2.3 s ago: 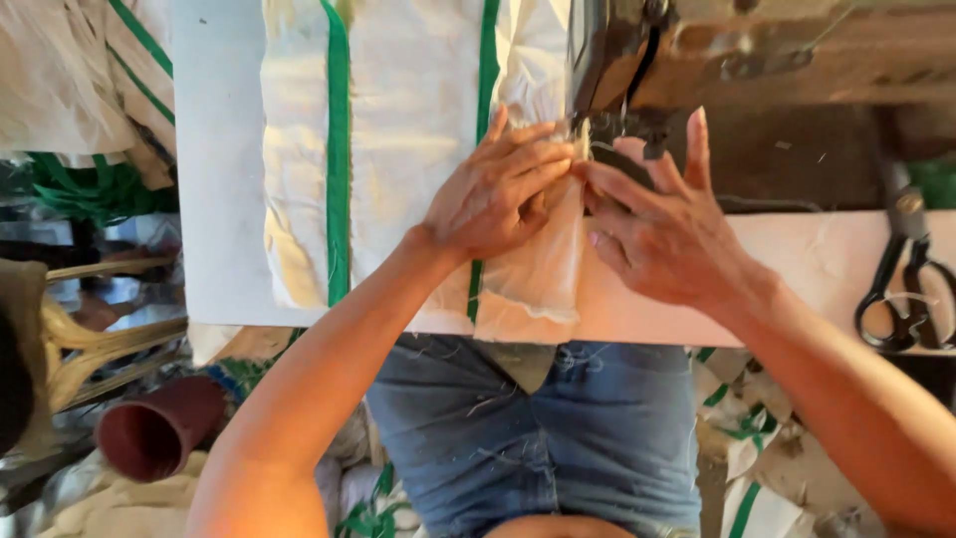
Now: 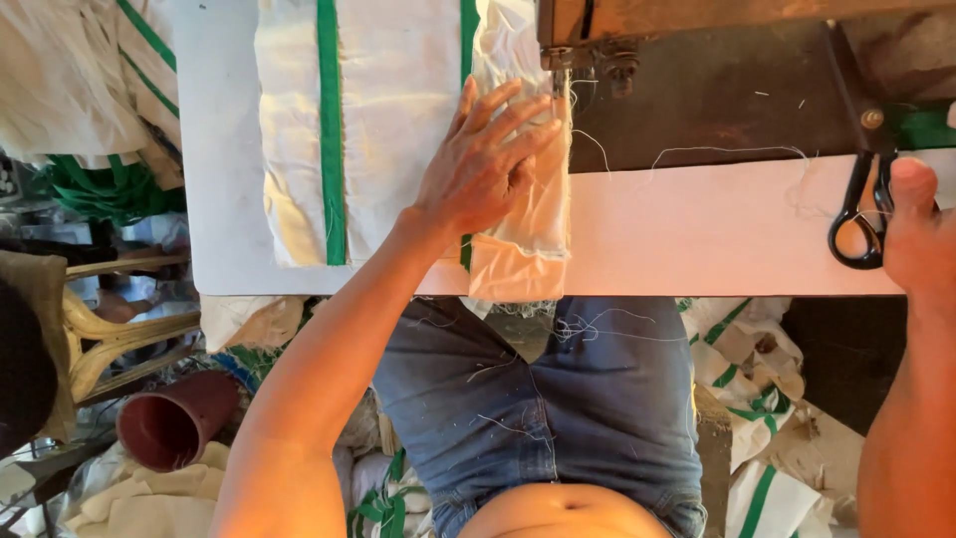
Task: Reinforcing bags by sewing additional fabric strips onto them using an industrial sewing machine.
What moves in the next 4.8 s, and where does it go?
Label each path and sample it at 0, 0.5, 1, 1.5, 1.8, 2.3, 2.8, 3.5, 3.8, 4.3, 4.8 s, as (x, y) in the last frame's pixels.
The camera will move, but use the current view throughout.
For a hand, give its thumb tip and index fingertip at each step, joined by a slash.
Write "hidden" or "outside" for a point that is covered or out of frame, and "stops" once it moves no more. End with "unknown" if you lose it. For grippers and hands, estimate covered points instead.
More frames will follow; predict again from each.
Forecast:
white fabric bag with green straps and a reinforcing strip: (406, 134) (401, 151) (424, 153) (423, 158) (426, 165) (427, 162) (422, 163) (419, 157) (417, 154) (409, 143) (405, 108)
left hand: (523, 152)/(555, 126) (523, 150)/(556, 121) (544, 252)/(550, 228) (537, 254)/(543, 249) (524, 240)/(531, 241) (521, 243)/(529, 244) (519, 245)/(525, 245) (527, 249)/(534, 244) (530, 248)/(537, 244) (525, 207)/(549, 187) (529, 194)/(559, 166)

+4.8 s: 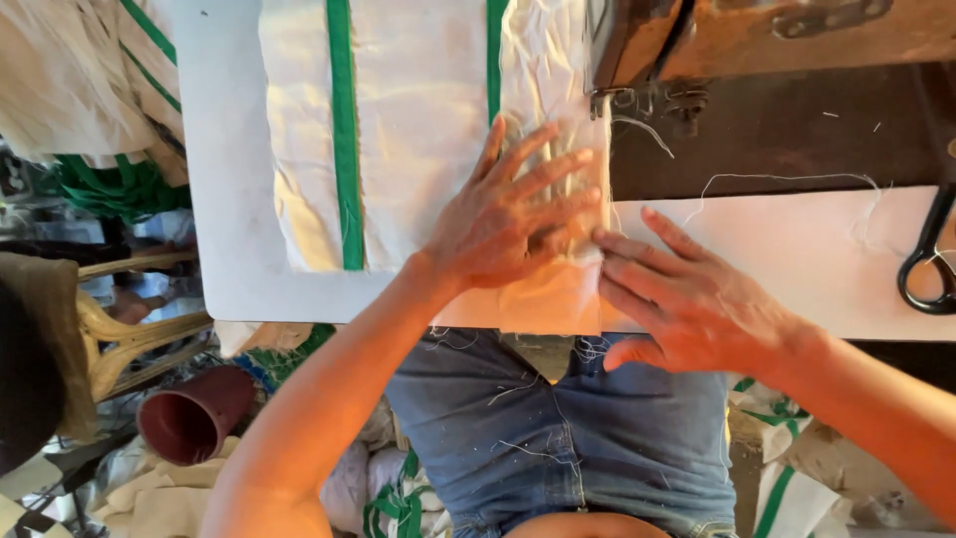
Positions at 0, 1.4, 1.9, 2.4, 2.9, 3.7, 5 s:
white fabric bag with green straps and a reinforcing strip: (430, 134) (446, 110) (453, 109) (442, 105) (439, 94) (442, 80) (433, 50)
left hand: (564, 224)/(598, 195) (583, 194)/(592, 181) (581, 194)/(592, 180) (581, 197)/(592, 181) (579, 198)/(590, 179) (571, 136)/(586, 124) (578, 120)/(586, 109)
right hand: (600, 366)/(607, 281) (601, 324)/(611, 210) (620, 282)/(613, 190) (603, 298)/(621, 195) (603, 290)/(617, 195) (615, 224)/(614, 127) (951, 285)/outside

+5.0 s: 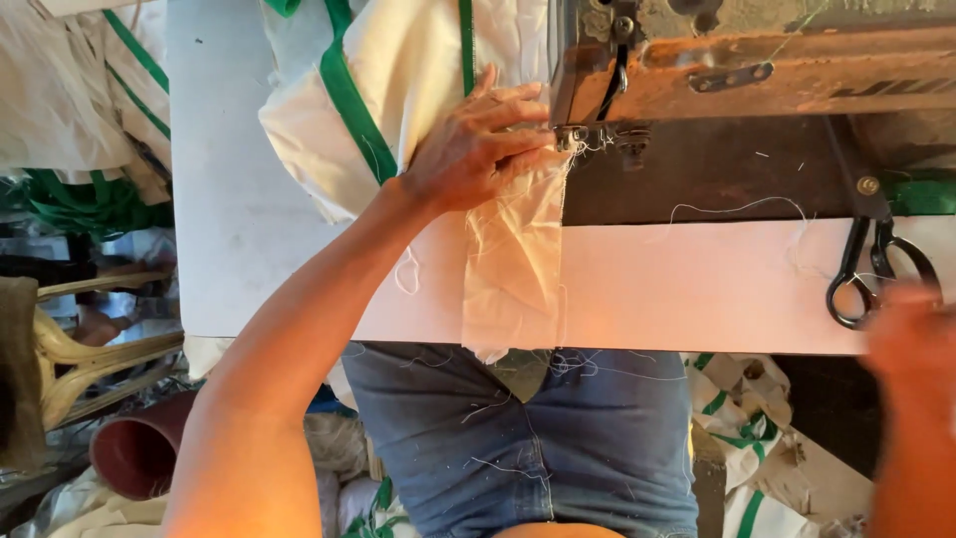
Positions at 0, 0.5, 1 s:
white fabric bag with green straps and a reinforcing strip: (415, 87) (416, 82) (420, 55)
left hand: (545, 153)/(553, 144) (542, 151)/(548, 148) (505, 138)/(496, 90)

